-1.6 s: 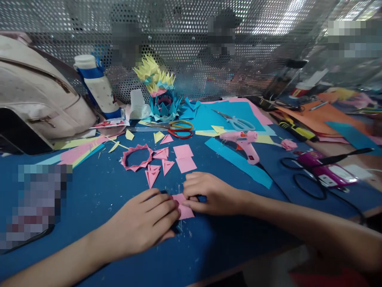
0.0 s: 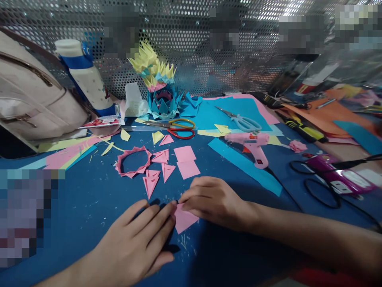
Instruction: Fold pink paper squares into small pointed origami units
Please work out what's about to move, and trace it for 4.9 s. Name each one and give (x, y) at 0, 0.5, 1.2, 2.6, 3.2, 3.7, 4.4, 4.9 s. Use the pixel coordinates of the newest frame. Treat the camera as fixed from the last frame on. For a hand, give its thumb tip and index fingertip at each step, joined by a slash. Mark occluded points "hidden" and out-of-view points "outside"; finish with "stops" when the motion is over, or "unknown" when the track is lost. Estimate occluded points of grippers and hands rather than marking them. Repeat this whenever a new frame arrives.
left hand: (176, 251)/(176, 220) (177, 256)/(177, 217) (178, 256)/(176, 217) (172, 244)/(176, 216) (176, 256)/(174, 219) (178, 256)/(176, 219) (178, 261)/(173, 218) (175, 260)/(181, 231)

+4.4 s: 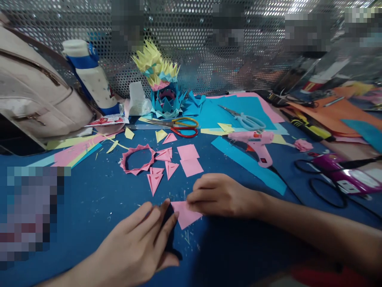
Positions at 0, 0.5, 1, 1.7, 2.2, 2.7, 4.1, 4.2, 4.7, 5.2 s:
pink folded paper piece: (186, 214) (186, 213) (186, 218) (186, 218) (186, 218) (187, 218) (185, 213) (192, 219) (196, 226) (193, 213)
left hand: (182, 256)/(177, 215) (180, 254)/(185, 227) (180, 240)/(183, 216) (179, 239)/(182, 214) (180, 243)/(185, 213) (181, 247)/(187, 212) (177, 228)/(186, 223) (180, 230)/(190, 229) (170, 221)/(191, 228) (178, 248)/(192, 230)
right hand: (196, 210)/(189, 208) (195, 210)/(189, 210) (196, 216)/(188, 217) (194, 219)/(187, 219) (195, 225)/(190, 218) (198, 224)/(196, 219) (193, 198)/(186, 198) (191, 204)/(186, 202) (192, 210)/(192, 211) (193, 204)/(181, 204)

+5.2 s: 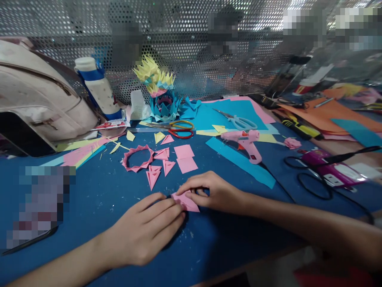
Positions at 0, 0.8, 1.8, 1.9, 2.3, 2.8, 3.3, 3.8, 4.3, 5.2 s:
pink folded paper piece: (186, 202) (188, 215) (184, 207) (183, 208) (182, 208) (182, 208) (182, 209) (183, 210) (182, 208) (184, 203)
left hand: (171, 228)/(185, 216) (164, 243)/(181, 227) (165, 238)/(186, 227) (163, 240)/(187, 228) (166, 246)/(187, 226) (166, 243)/(186, 224) (165, 243)/(185, 226) (157, 248)/(183, 233) (168, 246)/(186, 222) (167, 251)/(187, 224)
right hand: (186, 194)/(176, 196) (190, 205)/(188, 206) (191, 215)/(191, 214) (188, 212)/(191, 210) (183, 207)/(189, 204) (181, 205)/(188, 203) (182, 204)/(189, 203) (183, 204)/(189, 203) (183, 203)/(187, 202) (189, 202)/(189, 200)

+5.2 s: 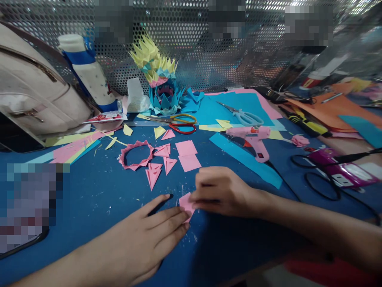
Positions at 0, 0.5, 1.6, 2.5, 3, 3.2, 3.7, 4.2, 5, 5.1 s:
left hand: (170, 259)/(191, 229) (172, 258)/(191, 228) (170, 266)/(190, 245) (169, 263)/(189, 243) (169, 265)/(190, 244) (169, 266)/(190, 245) (168, 266)/(189, 245) (166, 262)/(189, 244) stops
right hand: (194, 207)/(193, 202) (199, 213)/(211, 211) (200, 217)/(186, 209) (196, 212)/(180, 196) (204, 211)/(198, 198) (200, 202)/(197, 196) (188, 189)/(191, 191) (202, 157)/(205, 161) (222, 143)/(215, 143) (229, 140)/(224, 142)

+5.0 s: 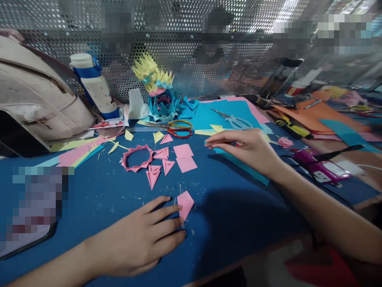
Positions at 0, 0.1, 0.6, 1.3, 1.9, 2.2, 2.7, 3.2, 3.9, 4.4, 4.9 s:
pink folded paper piece: (185, 205) (185, 205) (185, 205) (184, 206) (184, 205) (184, 205) (185, 207) (186, 215) (181, 203) (179, 202) (178, 200)
left hand: (165, 252)/(188, 236) (165, 252)/(188, 236) (165, 252)/(187, 237) (164, 250)/(187, 236) (166, 252)/(187, 237) (166, 254)/(186, 237) (165, 252)/(191, 242) (181, 204)/(184, 197) (176, 205)/(182, 208) (173, 231)/(184, 218) (179, 237)/(187, 214)
right hand: (213, 144)/(207, 144) (219, 142)/(215, 143) (232, 134)/(228, 135) (238, 125)/(230, 125) (205, 236)/(187, 220) (204, 229)/(189, 219) (201, 207)/(199, 207) (190, 208)/(188, 206) (189, 199)/(187, 201) (191, 201)/(188, 203) (185, 198)/(185, 198)

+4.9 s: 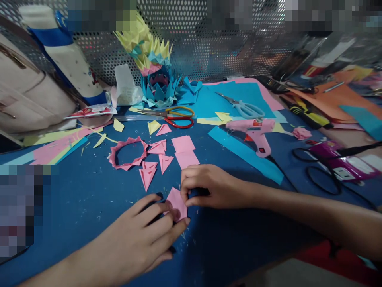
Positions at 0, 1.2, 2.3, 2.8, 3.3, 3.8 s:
left hand: (178, 252)/(188, 222) (176, 262)/(185, 227) (177, 276)/(187, 222) (174, 278)/(184, 231) (173, 280)/(181, 233) (175, 277)/(187, 223)
right hand: (185, 203)/(186, 202) (187, 199)/(187, 200) (201, 221)/(188, 212) (196, 207)/(191, 206) (181, 205)/(179, 207) (184, 215)/(181, 208)

